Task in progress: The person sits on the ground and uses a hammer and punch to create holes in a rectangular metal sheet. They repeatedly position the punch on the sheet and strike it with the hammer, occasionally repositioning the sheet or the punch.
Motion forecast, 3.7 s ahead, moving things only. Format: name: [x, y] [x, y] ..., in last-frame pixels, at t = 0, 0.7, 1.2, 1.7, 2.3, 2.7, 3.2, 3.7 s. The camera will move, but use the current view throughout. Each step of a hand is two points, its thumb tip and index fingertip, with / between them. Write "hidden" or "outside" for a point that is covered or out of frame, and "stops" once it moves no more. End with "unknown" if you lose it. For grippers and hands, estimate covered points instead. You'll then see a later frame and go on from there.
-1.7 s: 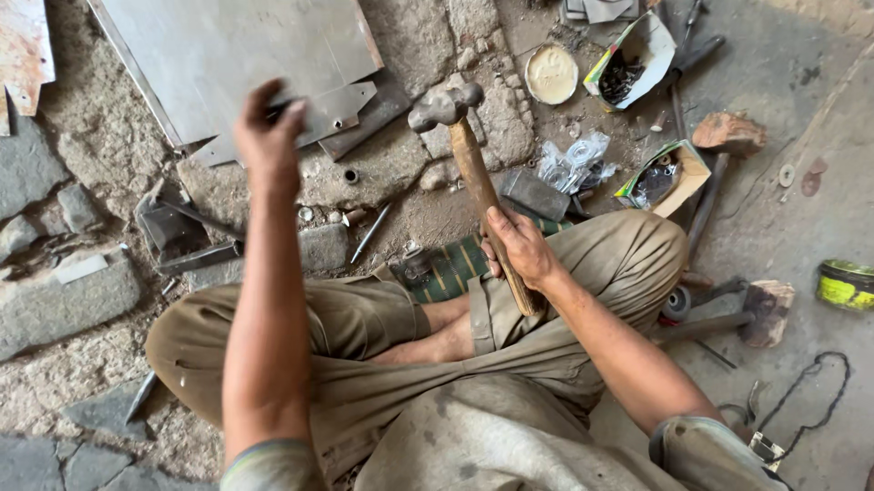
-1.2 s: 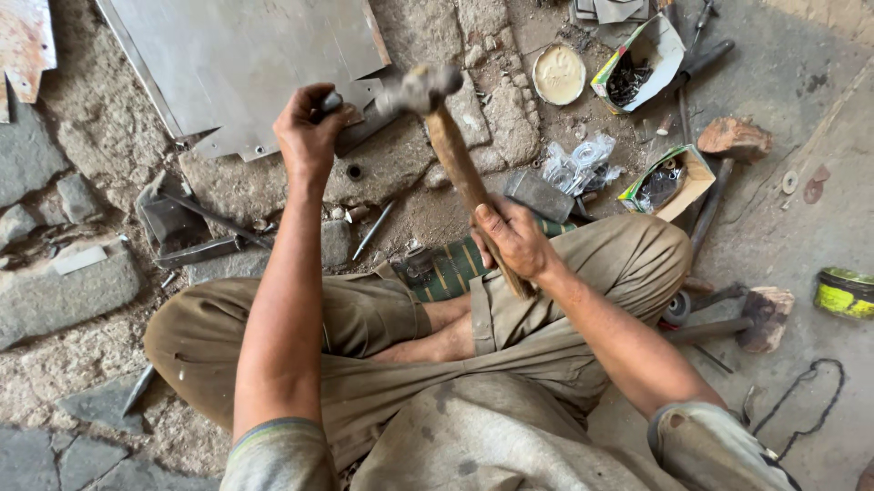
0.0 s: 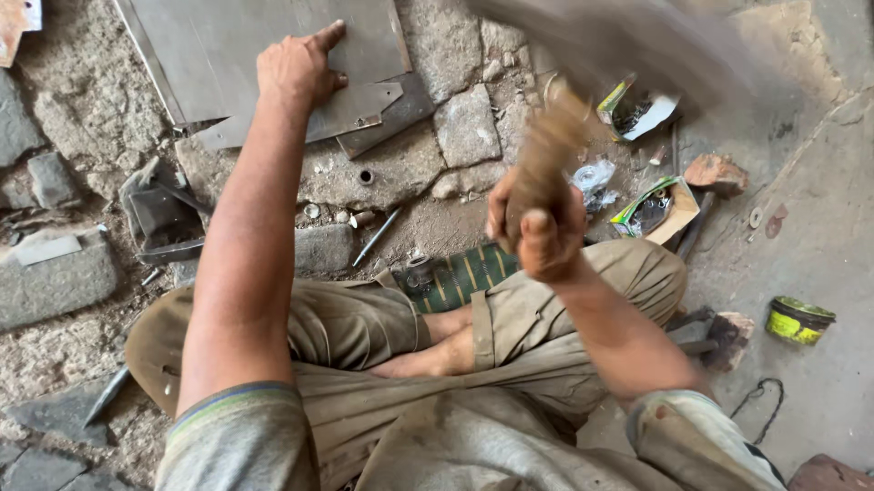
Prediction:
ball-peen hammer with wooden handle: [560, 130] [411, 162] [461, 224] [480, 206] [443, 159] [448, 142] [434, 149] [426, 150]
large notched metal sheet: [266, 57] [247, 31] outside [323, 4] [322, 31] [318, 37] [364, 29] [355, 12]
left hand: [346, 85]/[338, 24] [342, 80]/[320, 29] [267, 86]/[226, 77] [357, 110]/[348, 111] [268, 48]/[171, 8] [268, 59]/[170, 17] [336, 66]/[270, 50] [337, 71]/[266, 52]
right hand: [528, 216]/[498, 201] [430, 189]/[442, 203] [471, 218]/[454, 249] [487, 226]/[473, 252] [462, 188]/[468, 203] [466, 182]/[466, 200] [456, 184]/[459, 193] [446, 180]/[456, 193]

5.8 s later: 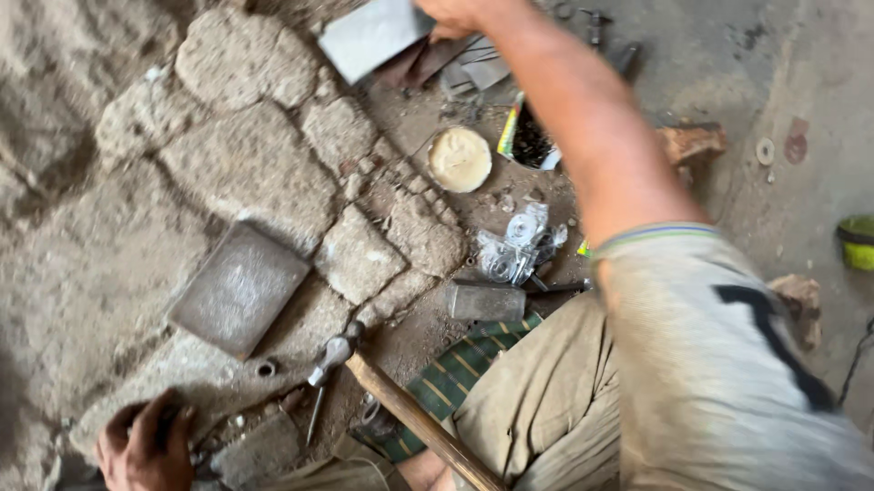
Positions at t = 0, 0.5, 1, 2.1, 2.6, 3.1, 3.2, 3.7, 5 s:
small steel punch: [167, 420] [172, 410] hidden [178, 409] [175, 399] [168, 394] [173, 399] [180, 394] [228, 393]
long grey metal strips: [374, 35] [257, 123] [273, 196] stops
wide rusty metal strip: hidden [396, 23] [396, 23] [433, 43] outside outside outside [437, 7] [292, 201]
left hand: [188, 415]/[169, 403] [197, 401]/[176, 394] [192, 402]/[173, 399] [202, 399]/[183, 392] [201, 385]/[175, 366] [200, 383]/[166, 364] [205, 384]/[169, 367] [208, 386]/[181, 375] [230, 380]/[226, 376]
right hand: [446, 54]/[433, 15] [320, 170]/[325, 168] [462, 66]/outside [458, 65]/[447, 0] outside [463, 49]/outside [468, 46]/outside [427, 77]/[437, 46] [323, 190]/[308, 193]

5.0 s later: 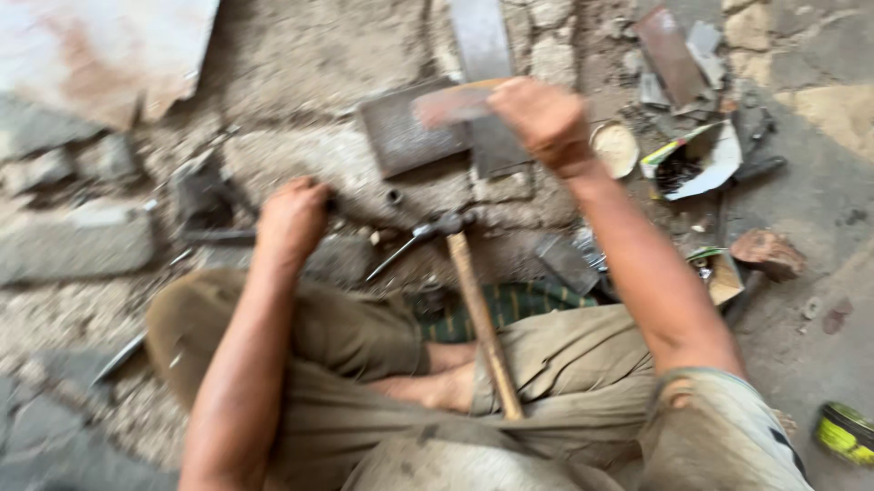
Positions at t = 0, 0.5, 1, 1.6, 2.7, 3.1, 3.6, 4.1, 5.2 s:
ball-peen hammer with wooden handle: [477, 308] [477, 308] [477, 308] [477, 308] [572, 141] [481, 164] [848, 199] [806, 149] [555, 151]
small steel punch: [332, 205] [332, 223] [332, 223] [332, 223] hidden hidden hidden hidden hidden
long grey metal strips: [486, 68] [493, 74] [551, 49] stops
wide rusty metal strip: [462, 104] [435, 119] [407, 142] [461, 116] stops
small dark steel block: [203, 199] [203, 199] [203, 199] [385, 118] [423, 117] [420, 118] [406, 115] [425, 105] [388, 117]
left hand: [322, 202]/[323, 196] [149, 202]/[116, 179] [207, 223]/[186, 173] [386, 155]/[365, 109] [423, 149]/[411, 99] [423, 147]/[409, 86] [412, 147]/[392, 98] [426, 141]/[405, 96] [396, 146]/[369, 107]
right hand: [513, 104]/[501, 98] [491, 162]/[530, 106] [421, 175]/[396, 115] [458, 230]/[485, 191] [581, 220]/[559, 219] [488, 204]/[502, 211] [660, 258]/[623, 221] [662, 220]/[623, 192] [549, 217]/[535, 223]

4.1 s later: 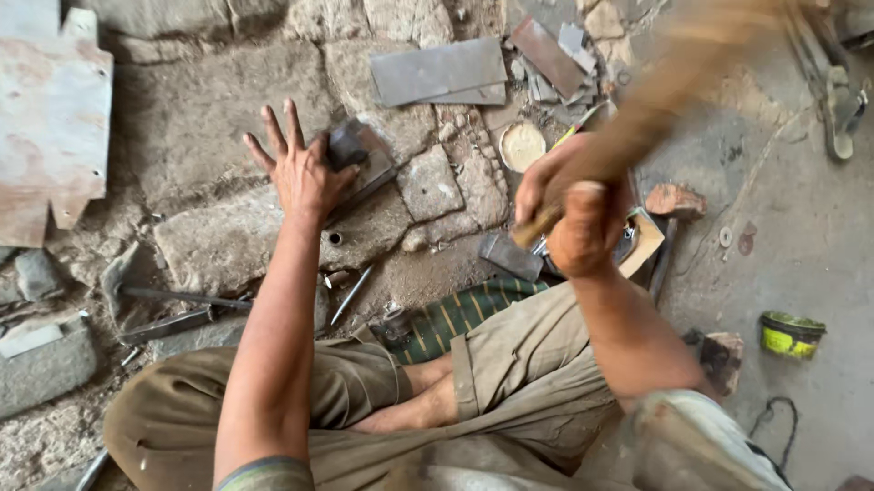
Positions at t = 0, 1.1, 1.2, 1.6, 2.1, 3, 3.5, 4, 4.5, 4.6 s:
ball-peen hammer with wooden handle: [642, 123] [470, 161] [484, 167] [605, 143] [500, 166] [402, 203] [514, 181] [402, 210] [376, 202] [414, 196]
small dark steel block: [345, 145] [313, 164] [317, 162] [357, 141] [322, 143] [326, 170] [351, 171] [319, 182] [299, 178] [291, 185]
left hand: [356, 176]/[325, 140] [329, 188]/[293, 158] [337, 185]/[300, 152] [370, 173]/[338, 123] [339, 161]/[307, 129] [340, 202]/[313, 159] [363, 199]/[335, 152] [331, 209]/[304, 164] [309, 208]/[276, 185] [305, 216]/[266, 199]
right hand: [563, 201]/[529, 185] [480, 219]/[472, 227] [491, 220]/[479, 225] [505, 217]/[488, 211] [506, 224]/[494, 226] [424, 228]/[428, 222] [471, 234]/[464, 224] [420, 245]/[435, 244] [401, 235]/[412, 243] [431, 241]/[437, 253]

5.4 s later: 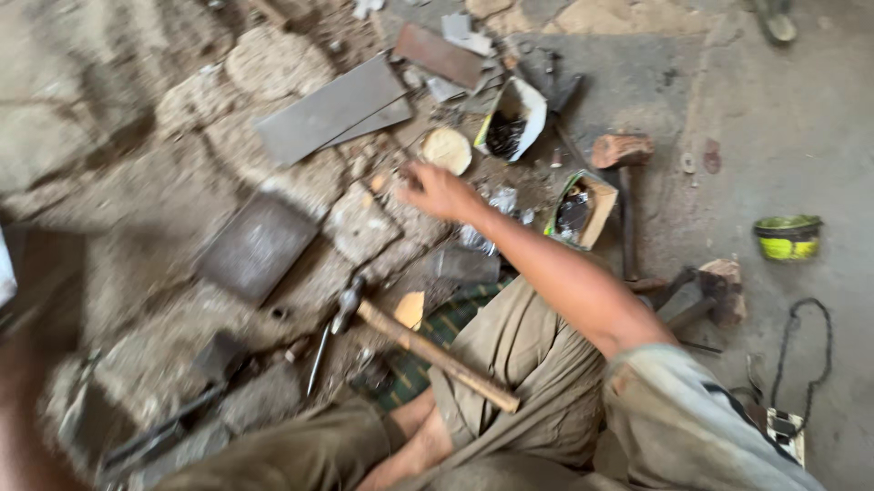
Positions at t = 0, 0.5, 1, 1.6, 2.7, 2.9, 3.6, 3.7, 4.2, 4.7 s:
ball-peen hammer with wooden handle: [421, 346] [421, 346] [421, 346] [421, 346] [381, 261] [399, 187] [378, 193] [324, 219] [493, 310] [549, 323]
wide rusty metal strip: [6, 270] outside stops
narrow rusty metal strip: [438, 55] [429, 55] [387, 127] [267, 226] [280, 228] stops
small dark steel block: [220, 356] [220, 356] [220, 356] [220, 356] [235, 230] [238, 225] [262, 210] [259, 208] [237, 248] [237, 248]
flat square steel anvil block: [257, 247] [257, 247] [269, 227] [273, 246] stops
left hand: [84, 304]/[54, 309] [204, 363]/[161, 345] [298, 280]/[241, 204] [222, 383]/[161, 350] [262, 253]/[223, 217] [270, 248]/[233, 206] [293, 230]/[254, 188] [290, 227]/[250, 184] [247, 252]/[201, 206] outside
right hand: [398, 188]/[405, 170] [435, 89]/[463, 53] [425, 160]/[411, 98] [326, 235]/[290, 176] [400, 281]/[403, 282] [432, 271]/[391, 255] [384, 246]/[363, 232] [358, 238]/[368, 244] [498, 288]/[489, 319] [574, 288]/[560, 299]

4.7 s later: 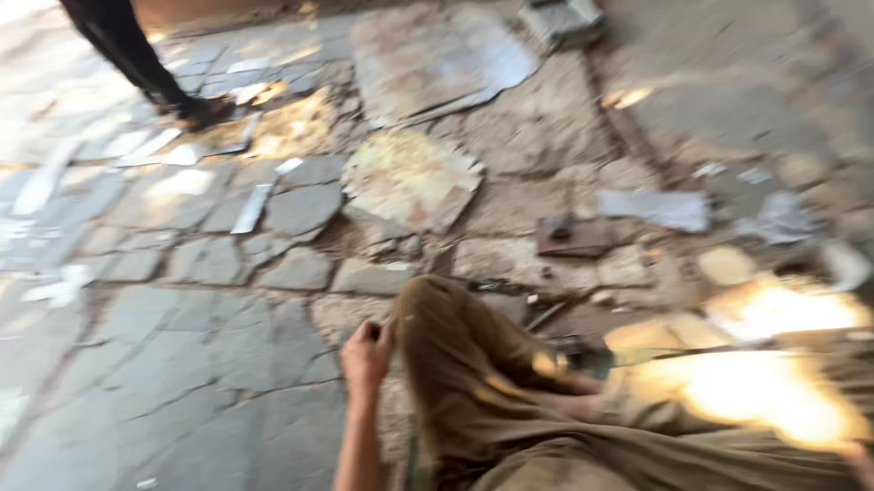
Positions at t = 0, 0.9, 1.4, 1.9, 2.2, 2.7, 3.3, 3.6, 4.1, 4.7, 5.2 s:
ball-peen hammer with wooden handle: [772, 396] outside outside [663, 309] [672, 217] [647, 239] [630, 265] [657, 293] [628, 339] [628, 339] [672, 255]
small dark steel block: [557, 228] [557, 228] [557, 228] [560, 235] [574, 239] [550, 238] [568, 242] [551, 245] [554, 246] [579, 240] [582, 239]
left hand: [399, 319]/[385, 323] [432, 368]/[411, 362] [519, 335]/[501, 318] [552, 271]/[542, 239] [569, 279]/[556, 248] [550, 276]/[536, 251] [564, 285]/[549, 254] [550, 287]/[534, 254] [551, 287]/[536, 255] [576, 280]/[566, 249] [578, 278]/[571, 249]
right hand: [828, 409]/[805, 424] outside outside [658, 347]/[663, 353] [674, 267]/[659, 275] [654, 269]/[646, 289] [637, 291]/[632, 310] [663, 312]/[651, 333] [616, 290]/[623, 291] [610, 297]/[633, 282] [665, 304]/[668, 308]

